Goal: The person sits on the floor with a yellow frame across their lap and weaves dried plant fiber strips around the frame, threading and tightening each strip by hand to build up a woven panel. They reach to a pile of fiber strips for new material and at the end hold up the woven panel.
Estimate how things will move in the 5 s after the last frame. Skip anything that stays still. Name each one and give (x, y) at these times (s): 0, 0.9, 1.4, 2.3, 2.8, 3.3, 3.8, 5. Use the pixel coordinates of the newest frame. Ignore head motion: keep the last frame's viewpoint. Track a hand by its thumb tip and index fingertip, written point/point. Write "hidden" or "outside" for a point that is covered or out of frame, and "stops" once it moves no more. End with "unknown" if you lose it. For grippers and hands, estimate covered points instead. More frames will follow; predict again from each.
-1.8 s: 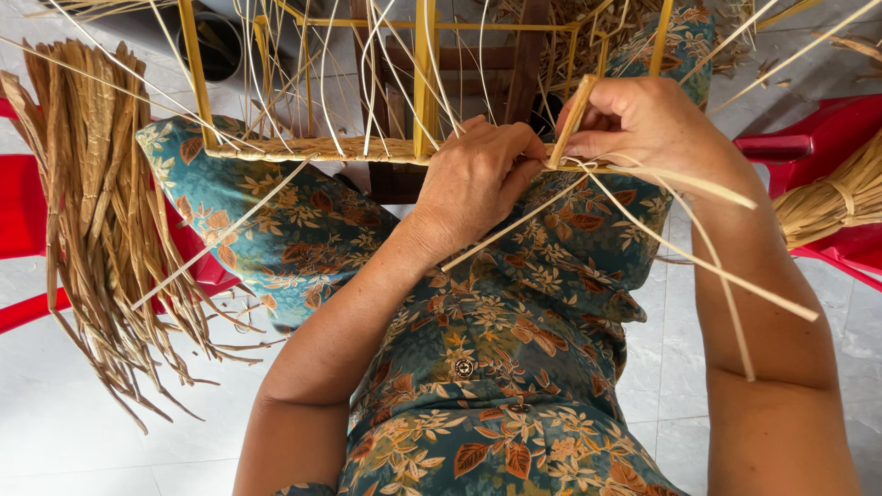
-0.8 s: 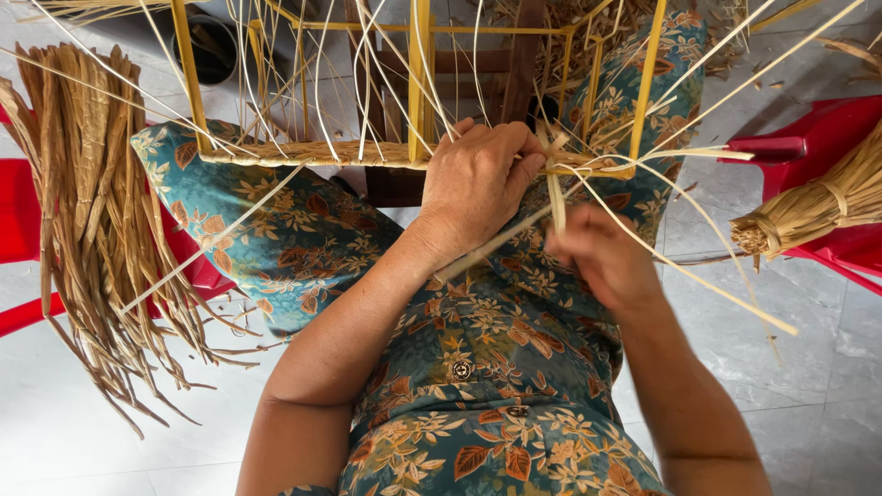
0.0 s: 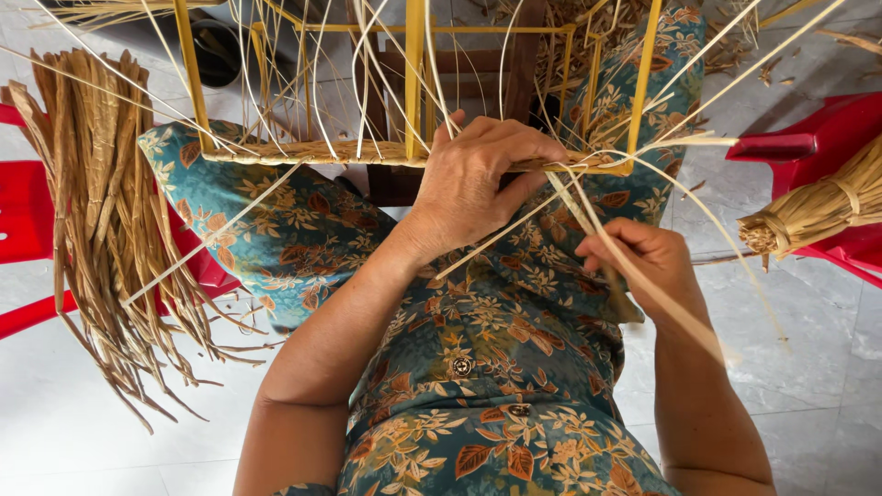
flat tan dried fiber strip: (593, 237) (646, 131) (590, 36) (567, 115) (565, 117) (560, 124) (578, 123) (542, 254)
left hand: (547, 171)/(550, 156) (556, 142)/(530, 147) (556, 129)/(534, 142) (538, 181)/(532, 156) (540, 179)/(536, 156) (548, 169)/(528, 146) (538, 170)/(531, 157) (540, 159)/(520, 159)
right hand: (590, 244)/(581, 247) (703, 122)/(677, 129) (599, 134)/(577, 127) (582, 72)/(568, 81) (569, 120)/(555, 117) (558, 125)/(551, 122) (558, 145)/(554, 135) (548, 200)/(534, 206)

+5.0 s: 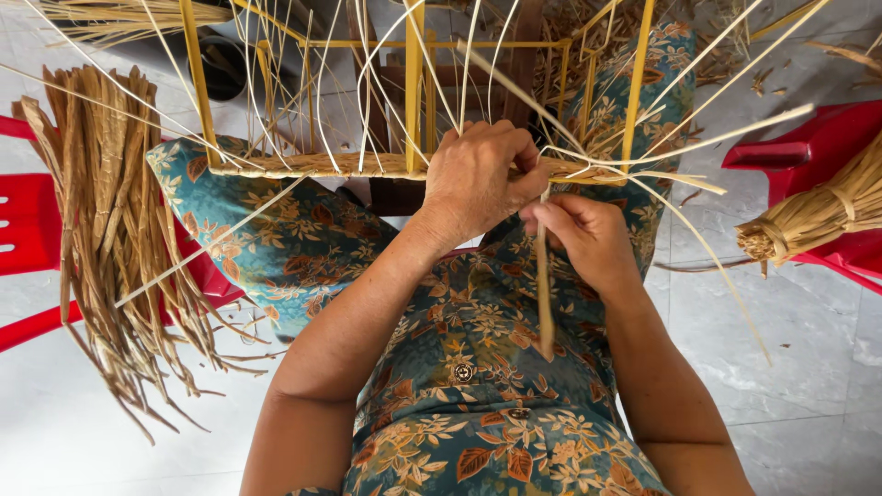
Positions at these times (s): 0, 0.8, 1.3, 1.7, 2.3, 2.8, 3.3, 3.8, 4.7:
flat tan dried fiber strip: (543, 262) (584, 159) (594, 107) (598, 126) (572, 137) (566, 127) (560, 261) (551, 255) (531, 160)
left hand: (540, 168)/(520, 168) (564, 151)/(544, 153) (539, 134)/(543, 133) (548, 181)/(540, 159) (549, 184)/(537, 154) (553, 169)/(536, 164) (552, 172)/(534, 163) (549, 170)/(529, 163) (566, 154)/(538, 153)
right hand: (548, 209)/(534, 215) (596, 137)/(572, 127) (603, 52)/(609, 34) (582, 135)/(571, 124) (551, 148)/(559, 135) (640, 175)/(637, 169) (577, 325)/(582, 331) (559, 216)/(545, 226) (579, 130)/(556, 115)

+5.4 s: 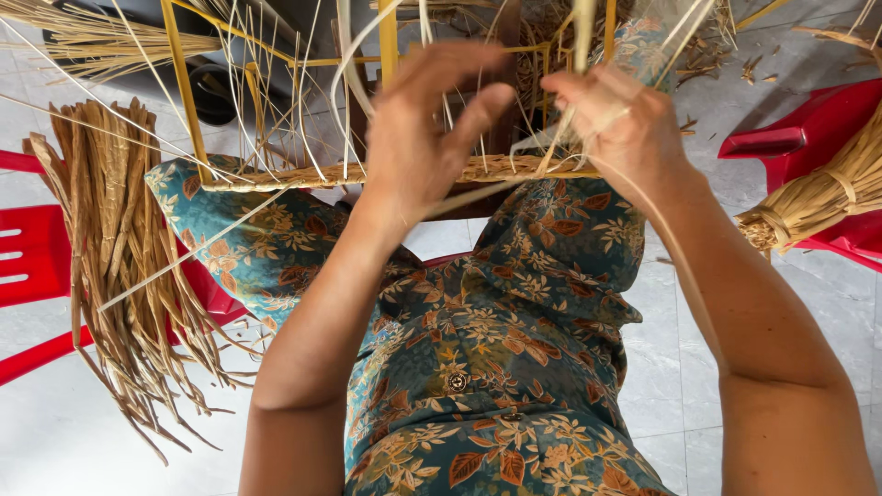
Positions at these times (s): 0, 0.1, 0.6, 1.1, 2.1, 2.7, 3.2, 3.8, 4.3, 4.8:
flat tan dried fiber strip: (576, 83) (588, 86) (592, 109) (575, 119) (555, 146) (547, 165) (590, 237) (575, 251) (611, 82) (586, 115)
left hand: (500, 92)/(486, 73) (457, 156)/(445, 146) (559, 177)/(547, 160) (543, 174)/(538, 168) (540, 181)/(537, 169) (539, 172)/(532, 171) (550, 171)/(537, 170) (558, 168)/(551, 163) (558, 154)/(544, 158) (556, 192)/(545, 168)
right hand: (569, 102)/(549, 83) (596, 76)/(573, 61) (598, 101)/(588, 94) (584, 131)/(578, 125) (572, 161)/(578, 150) (565, 200)/(546, 206) (628, 280)/(616, 270) (562, 227)/(550, 246) (598, 148)/(587, 134) (598, 101)/(583, 96)

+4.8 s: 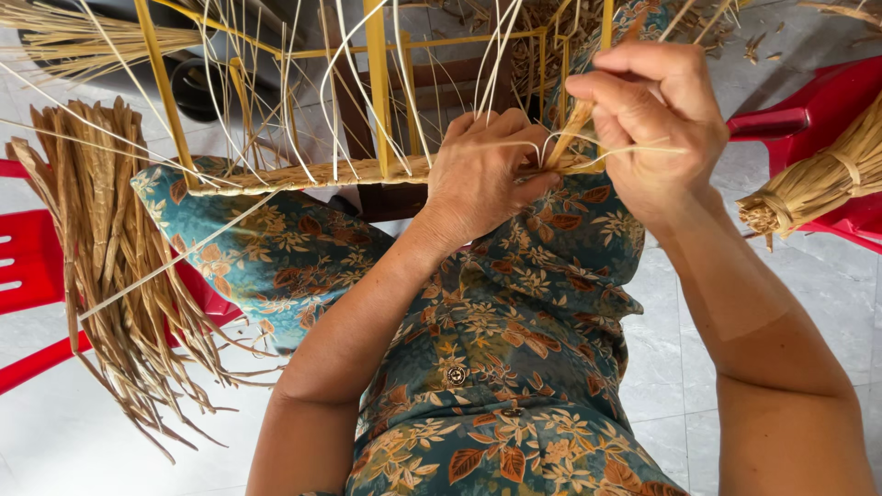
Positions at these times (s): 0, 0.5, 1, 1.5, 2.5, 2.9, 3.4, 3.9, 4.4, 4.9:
flat tan dried fiber strip: (584, 105) (571, 136) (559, 142) (568, 142) (590, 238) (600, 167) (591, 98) (584, 146) (575, 144) (571, 148)
left hand: (555, 184)/(543, 160) (549, 179)/(547, 158) (531, 183)/(539, 160) (554, 169)/(543, 165) (538, 198)/(547, 163) (561, 168)/(545, 163) (558, 135)/(556, 139) (545, 195)/(534, 162) (547, 176)/(543, 148) (549, 178)/(542, 159)
right hand: (597, 90)/(581, 86) (569, 121)/(563, 118) (560, 127)/(561, 117) (626, 144)/(618, 139) (576, 212)/(566, 228) (616, 167)/(596, 163) (600, 86)/(579, 70) (581, 126)/(569, 114) (559, 146)/(557, 127) (566, 159)/(558, 132)

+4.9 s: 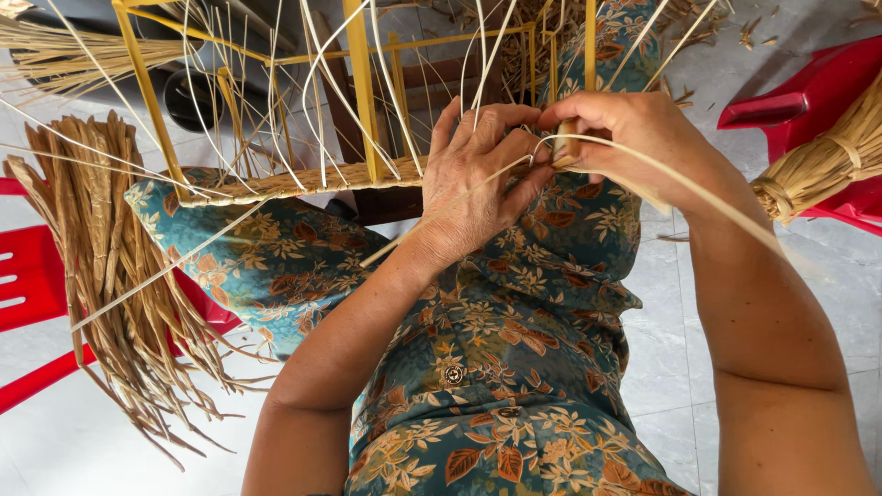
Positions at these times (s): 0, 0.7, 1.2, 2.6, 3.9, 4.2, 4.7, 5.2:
flat tan dried fiber strip: (565, 143) (561, 162) (584, 209) (568, 130) (571, 139) (571, 134) (562, 143) (566, 145)
left hand: (544, 175)/(536, 156) (546, 164)/(532, 160) (554, 199)/(568, 161) (566, 271)/(534, 256) (562, 171)/(555, 147) (556, 173)/(549, 158) (557, 171)/(546, 147) (559, 162)/(542, 150)
right hand: (561, 155)/(551, 128) (556, 185)/(537, 192) (617, 247)/(599, 270) (581, 104)/(583, 98) (589, 133)/(590, 135) (588, 136)/(585, 142) (579, 145)/(580, 144) (578, 152)/(585, 143)

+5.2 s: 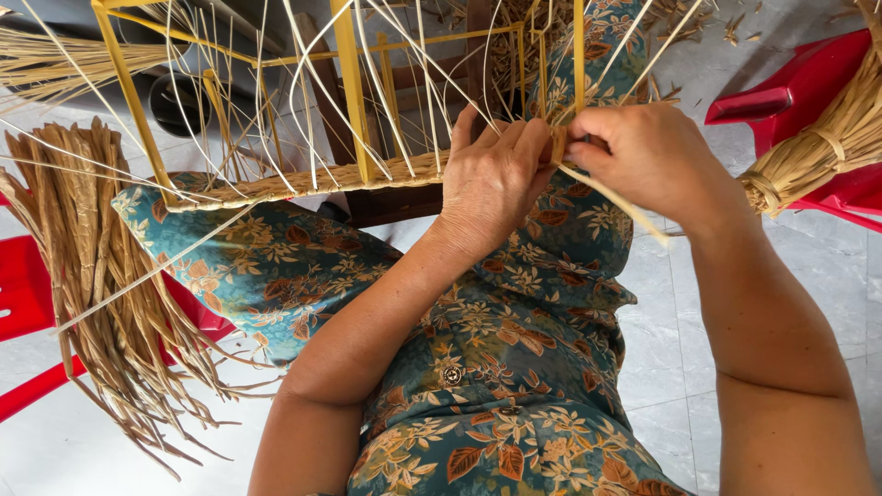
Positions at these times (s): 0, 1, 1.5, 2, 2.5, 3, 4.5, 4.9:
flat tan dried fiber strip: (558, 143) (557, 161) (579, 206) (571, 192) (572, 139) (566, 142) (548, 160) (548, 176)
left hand: (552, 161)/(535, 149) (546, 164)/(536, 158) (555, 161)/(535, 158) (560, 171)/(564, 159) (564, 159)/(545, 156) (554, 177)/(544, 149) (559, 165)/(545, 163) (556, 163)/(536, 164)
right hand: (570, 150)/(577, 141) (569, 184)/(556, 182) (594, 227)/(589, 233) (579, 202)/(573, 215) (630, 120)/(599, 114) (577, 134)/(578, 117) (578, 191)/(565, 193) (566, 187)/(552, 194)

